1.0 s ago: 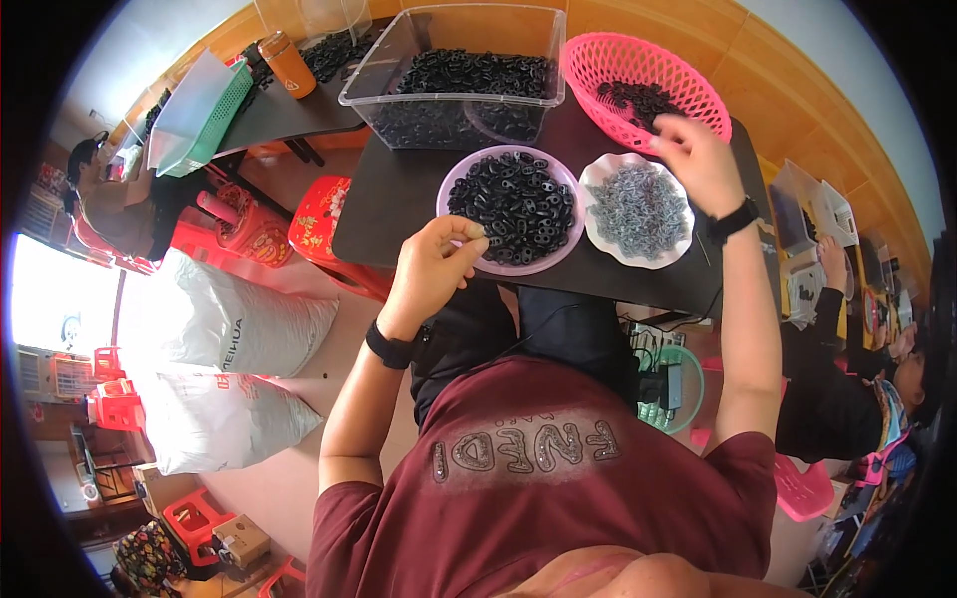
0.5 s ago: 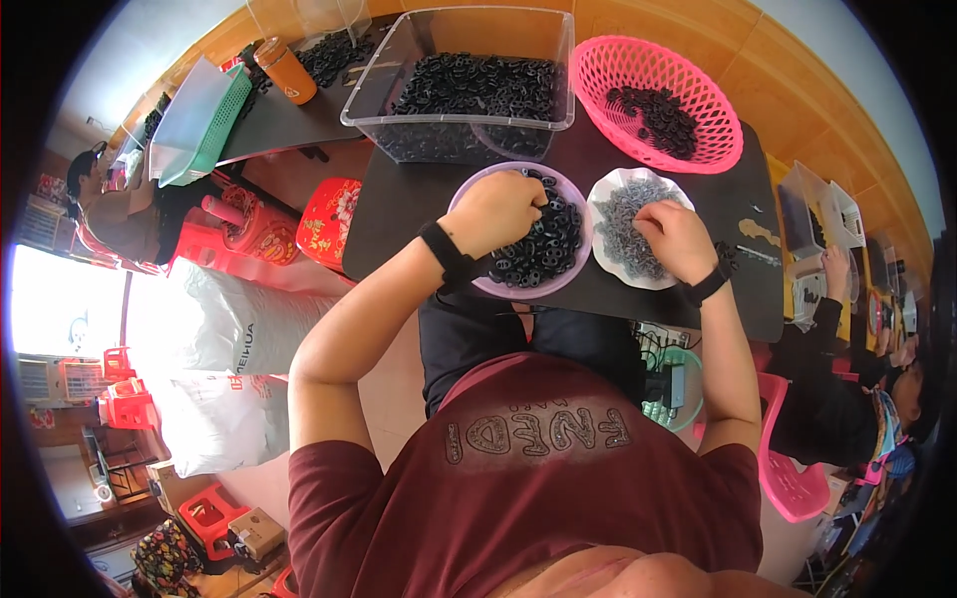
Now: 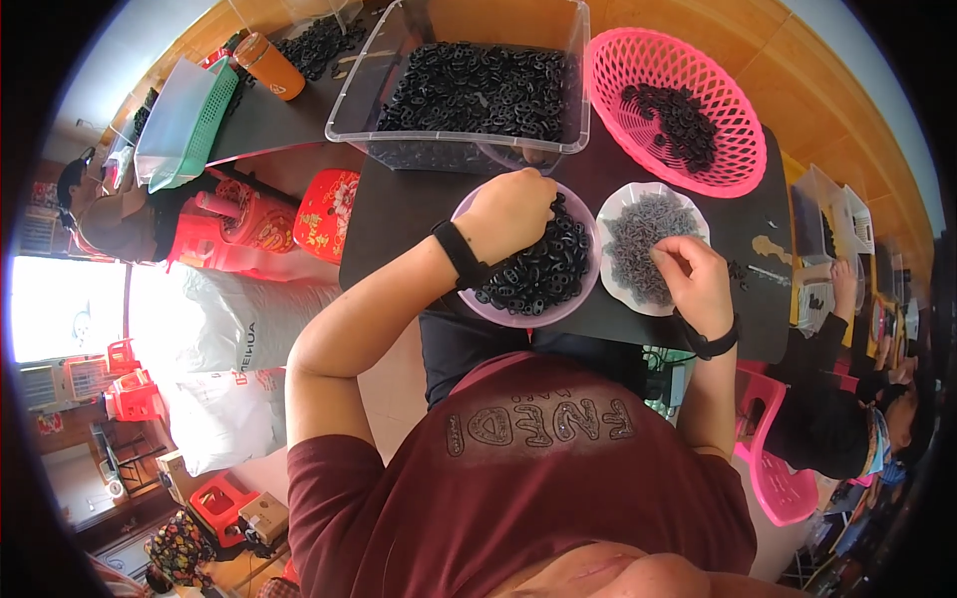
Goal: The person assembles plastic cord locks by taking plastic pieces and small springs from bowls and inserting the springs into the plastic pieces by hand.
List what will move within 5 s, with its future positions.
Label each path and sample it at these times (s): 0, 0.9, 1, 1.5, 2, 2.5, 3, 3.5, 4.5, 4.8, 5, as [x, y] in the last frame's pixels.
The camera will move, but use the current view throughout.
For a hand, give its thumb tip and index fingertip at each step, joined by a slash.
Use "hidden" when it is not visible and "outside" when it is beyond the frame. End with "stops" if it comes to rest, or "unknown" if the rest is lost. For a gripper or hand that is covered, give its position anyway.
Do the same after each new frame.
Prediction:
black plastic cord lock piece: hidden hidden hidden hidden hidden hidden [539, 235] [535, 230] [535, 235] [584, 223] [588, 225]
small metal spring: hidden [562, 238] [559, 240] [556, 231] [594, 240] [563, 245] [545, 233] hidden hidden hidden hidden
left hand: [544, 215]/[541, 205] [548, 240]/[554, 238] [549, 239]/[553, 238] [548, 238]/[545, 233] [554, 241]/[556, 243] [554, 239]/[562, 242] [526, 234]/[531, 212] [523, 235]/[526, 215] [522, 222]/[528, 210] [518, 238]/[524, 227] [528, 247]/[532, 237]
right hand: [659, 255]/[660, 249] [571, 244]/[570, 230] [569, 244]/[568, 228] [566, 230]/[564, 249] [604, 244]/[606, 237] [574, 248]/[575, 232] [559, 236]/[552, 226] [549, 235]/[545, 226] [546, 241]/[540, 226] [591, 219]/[586, 207] [598, 224]/[593, 212]

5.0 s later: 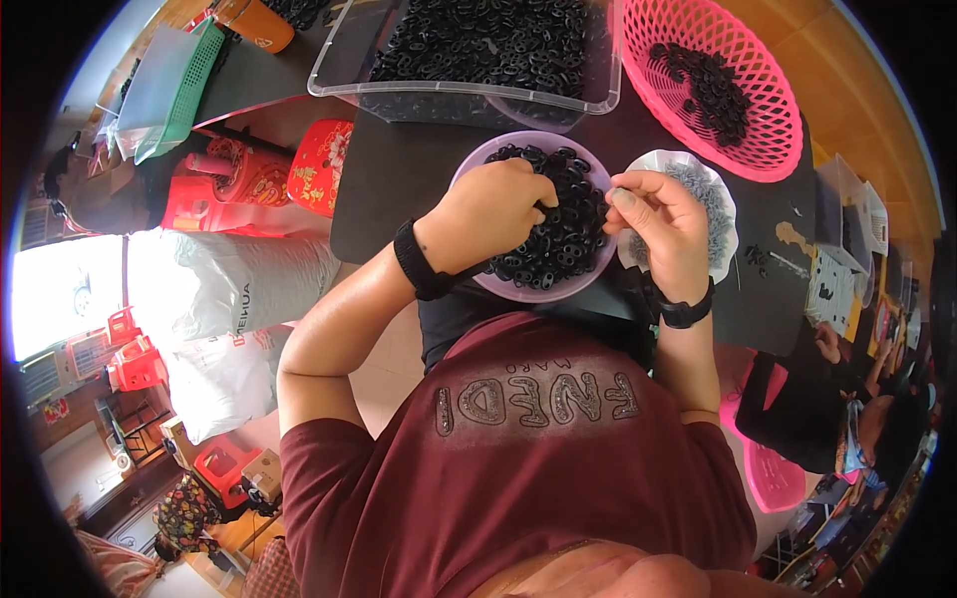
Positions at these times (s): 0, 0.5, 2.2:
black plastic cord lock piece: [609, 196] [603, 203] [541, 201]
left hand: [538, 212]/[544, 201] [550, 201]/[544, 186] [526, 221]/[526, 212]
right hand: [621, 196]/[616, 182] [614, 207]/[611, 197] [549, 202]/[546, 190]

